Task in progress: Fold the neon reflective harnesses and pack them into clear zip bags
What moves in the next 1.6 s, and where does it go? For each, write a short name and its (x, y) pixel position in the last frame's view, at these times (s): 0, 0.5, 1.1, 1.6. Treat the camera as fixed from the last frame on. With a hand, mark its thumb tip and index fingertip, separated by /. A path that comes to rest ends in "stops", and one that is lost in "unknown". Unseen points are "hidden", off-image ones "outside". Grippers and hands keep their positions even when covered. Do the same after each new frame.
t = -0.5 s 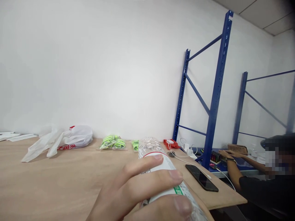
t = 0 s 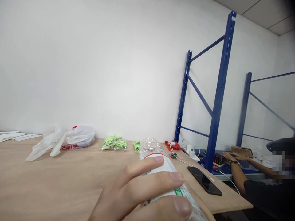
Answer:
clear plastic water bottle: hidden (158, 214) outside outside
white bottle cap: hidden (177, 176) (181, 203) (173, 210)

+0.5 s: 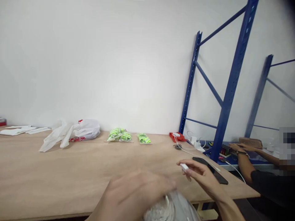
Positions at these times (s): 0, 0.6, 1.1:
clear plastic water bottle: (170, 207) outside outside
white bottle cap: (184, 167) (193, 195) (183, 201)
left hand: outside/(176, 187) outside/(187, 196) outside/(181, 212)
right hand: (185, 168)/(179, 164) (198, 209)/(185, 182) (188, 210)/(173, 188)

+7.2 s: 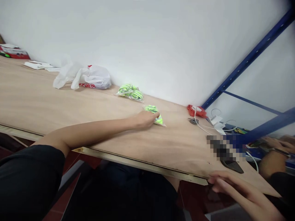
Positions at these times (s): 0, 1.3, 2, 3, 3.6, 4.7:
neon reflective harness: (153, 114) (153, 128) (151, 144) (162, 131) (153, 134) (164, 139)
clear zip bag: (154, 115) (155, 133) (149, 142) (166, 133) (159, 137) (162, 138)
left hand: (153, 121)/(155, 120) (159, 142)/(154, 146) (150, 134)/(149, 139) (151, 127)/(144, 100) (153, 127)/(149, 119) (150, 126)/(144, 126)

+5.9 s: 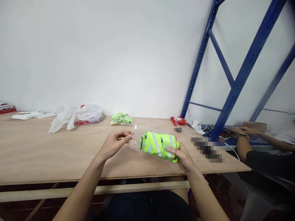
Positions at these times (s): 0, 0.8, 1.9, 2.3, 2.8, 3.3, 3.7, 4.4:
neon reflective harness: (159, 146) (175, 145) (175, 146) (170, 148) (168, 145) (157, 142) (158, 139) (142, 134)
clear zip bag: (153, 143) (124, 129) (145, 125) (143, 122) stops
left hand: (133, 136)/(131, 140) (109, 121)/(107, 126) (145, 136)/(146, 135) (150, 132)/(151, 129) (161, 136)/(162, 139) (154, 134)/(152, 137) (153, 130)/(150, 134) (130, 119)/(128, 123)
right hand: (165, 148)/(162, 145) (179, 141)/(179, 137) (179, 143)/(179, 139) (176, 144)/(177, 141) (175, 140)/(175, 139) (168, 141)/(171, 137) (168, 139)/(168, 137) (171, 138)/(171, 137)

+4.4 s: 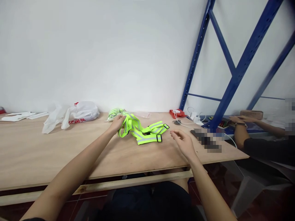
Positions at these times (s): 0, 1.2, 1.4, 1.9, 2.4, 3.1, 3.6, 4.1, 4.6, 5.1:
neon reflective harness: (141, 130) (148, 136) (152, 138) (153, 139) (153, 137) (151, 137) (154, 145) (154, 140) (143, 145) (158, 111)
left hand: (127, 115)/(125, 118) (142, 129)/(145, 131) (145, 130)/(146, 131) (146, 131)/(148, 130) (140, 126)/(142, 124) (134, 130)/(136, 128) (154, 155)/(156, 133) (153, 140)/(154, 134) (143, 154)/(143, 127) (115, 121)/(116, 113)
right hand: (170, 132)/(170, 131) (155, 142)/(154, 139) (152, 144)/(152, 142) (151, 146)/(150, 138) (157, 148)/(160, 144) (168, 154)/(167, 137) (152, 147)/(150, 135) (158, 142)/(161, 127) (142, 149)/(144, 134) (157, 123)/(161, 111)

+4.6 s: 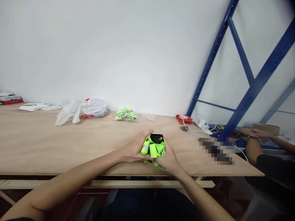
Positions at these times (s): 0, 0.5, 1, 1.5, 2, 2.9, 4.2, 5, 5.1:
neon reflective harness: (154, 148) (167, 115) (171, 117) stops
neon reflective harness: hidden (124, 112) (121, 111) (151, 140) (154, 142) (154, 143) (173, 150) (188, 147) (193, 148)
clear zip bag: hidden (124, 112) (121, 109) (155, 144) (156, 145) (158, 149) (169, 147) (152, 137) (147, 145)
left hand: (153, 157)/(154, 130) (124, 120)/(124, 112) (125, 106)/(123, 105) (164, 151)/(160, 154) (164, 151)/(161, 155) (166, 149)/(166, 150) (158, 140)/(153, 144) (146, 127)/(145, 134) (145, 131)/(142, 134)
right hand: (151, 151)/(153, 137) (165, 127)/(170, 115) (164, 136)/(162, 129) unknown

